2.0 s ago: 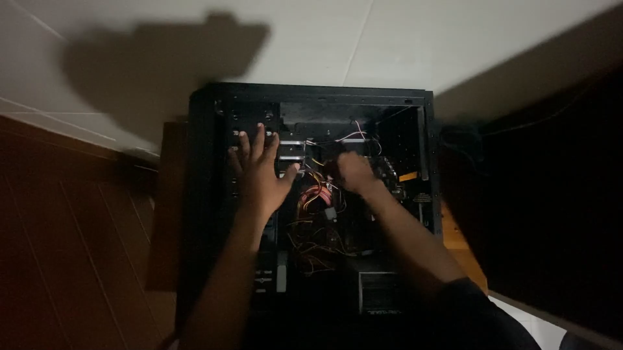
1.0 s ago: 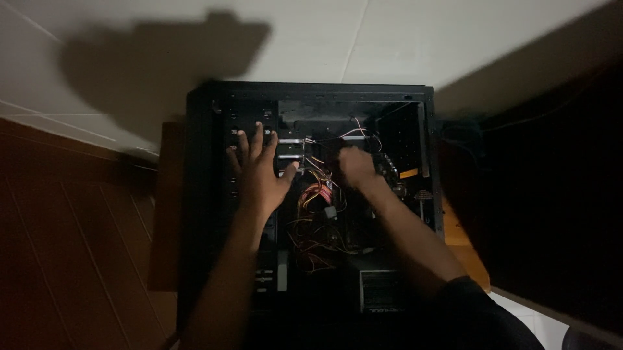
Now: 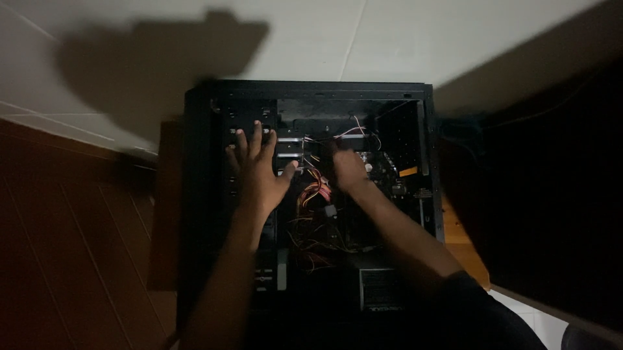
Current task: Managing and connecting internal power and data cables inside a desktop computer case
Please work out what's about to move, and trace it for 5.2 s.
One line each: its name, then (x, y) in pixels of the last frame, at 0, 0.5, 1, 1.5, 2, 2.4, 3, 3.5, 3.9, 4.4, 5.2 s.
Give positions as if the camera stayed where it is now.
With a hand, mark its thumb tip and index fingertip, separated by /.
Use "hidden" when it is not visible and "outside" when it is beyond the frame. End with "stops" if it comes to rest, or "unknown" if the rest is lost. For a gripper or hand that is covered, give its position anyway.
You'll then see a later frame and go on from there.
right hand: (342, 167)/(342, 171) (334, 177)/(334, 180) (340, 178)/(341, 176) (344, 169)/(348, 167) (346, 170)/(350, 165) (333, 177)/(343, 170) (328, 171)/(331, 173) (341, 165)/(341, 170) (341, 167)/(347, 167) (319, 164)/(323, 161) (382, 115)/(389, 120)

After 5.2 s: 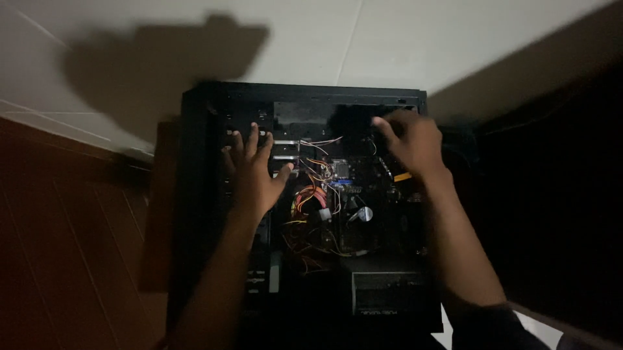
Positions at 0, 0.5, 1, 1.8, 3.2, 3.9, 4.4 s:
thin white and red connector wires: (333, 141) (333, 141) (333, 143) (331, 126) (330, 137) (352, 132) (349, 134)
right hand: (375, 120)/(383, 124) (391, 115)/(393, 124) (363, 137)/(365, 145) (373, 127)/(369, 119) (381, 135)/(381, 143) (323, 162)/(328, 168) (320, 166)/(322, 170)

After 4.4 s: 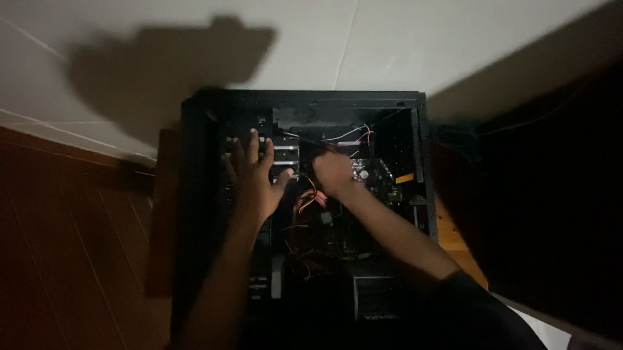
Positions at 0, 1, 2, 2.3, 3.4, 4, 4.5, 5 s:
thin white and red connector wires: (349, 136) (322, 143) (322, 143) (322, 143) (340, 173) (323, 171) (319, 163) (327, 159)
left hand: (290, 174)/(270, 144) (302, 176)/(255, 135) (296, 179)/(254, 141) (297, 181)/(255, 144) (330, 194)/(330, 178) (332, 180)/(324, 189) (323, 179)/(323, 177) (324, 180)/(325, 177)
right hand: (320, 169)/(322, 173) (409, 153)/(424, 120) (390, 165)/(385, 152) (379, 142)/(377, 142) (339, 184)/(337, 177) (378, 163)/(378, 151) (371, 156)/(377, 146) (366, 150)/(372, 158)

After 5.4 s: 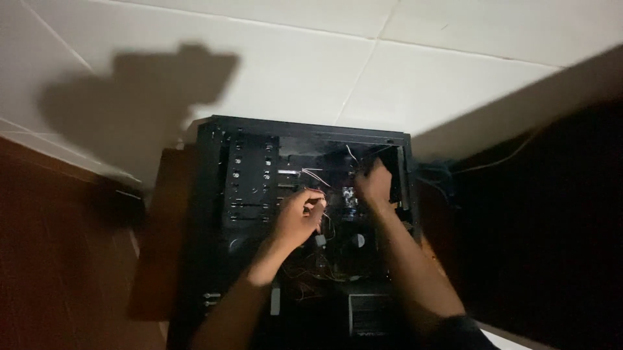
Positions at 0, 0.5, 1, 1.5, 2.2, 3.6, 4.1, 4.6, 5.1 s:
thin white and red connector wires: (321, 185) (337, 195) (332, 201) (336, 200) (345, 211) (341, 187) (330, 163) (340, 158) (347, 187)
left hand: (323, 201)/(324, 197) (329, 204)/(326, 186) (320, 205)/(315, 188) (322, 206)/(319, 190) (335, 230)/(342, 206) (334, 164)/(334, 167) (324, 157)/(323, 154) (336, 177)/(336, 166) (347, 209)/(367, 200)
right hand: (359, 171)/(367, 166) (343, 199)/(344, 195) (339, 205)/(339, 200) (342, 203)/(343, 198) (338, 224)/(336, 225) (352, 245)/(349, 242) (358, 230)/(357, 227) (365, 178)/(367, 179) (345, 221)/(343, 213)

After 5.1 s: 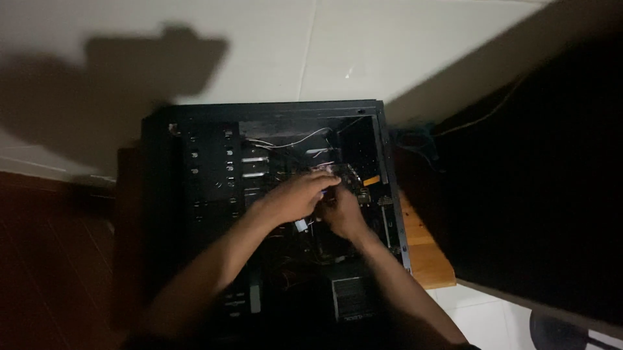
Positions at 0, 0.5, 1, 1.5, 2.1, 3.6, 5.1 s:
thin white and red connector wires: (319, 167) (324, 157) (317, 140) (317, 136) (317, 139) (318, 137) (318, 132)
left hand: (321, 193)/(341, 180) (325, 175)/(323, 180) (319, 166)/(327, 162) (329, 160)/(329, 167) (324, 165)/(331, 168) (327, 169)/(332, 168) (328, 167)/(349, 145)
right hand: (323, 203)/(321, 194) (356, 220)/(363, 202) (394, 242)/(404, 212) (393, 245)/(405, 215) (394, 241)/(402, 214) stops

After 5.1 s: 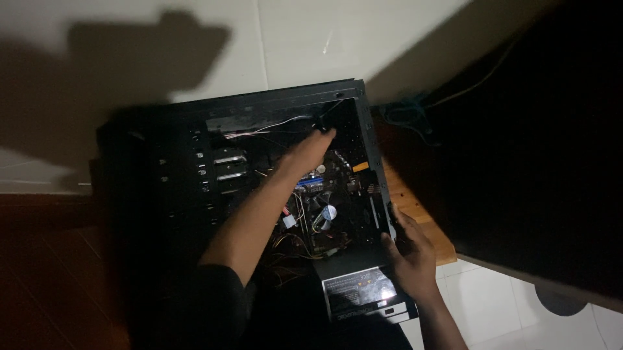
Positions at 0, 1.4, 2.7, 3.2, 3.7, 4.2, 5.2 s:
thin white and red connector wires: (300, 122) (301, 124) (286, 127) (331, 120) (302, 128) (257, 110) (321, 140)
left hand: (314, 158)/(335, 131) (318, 161)/(329, 143) (322, 148)/(324, 150) (338, 127)/(333, 130) (295, 124)/(278, 124) (239, 110)/(227, 115) (318, 144)/(288, 135)
right hand: (385, 239)/(390, 209) (385, 236)/(395, 205) (385, 236)/(395, 204) (389, 239)/(394, 207) (385, 239)/(392, 205) (383, 239)/(392, 207) (351, 148)/(354, 131)

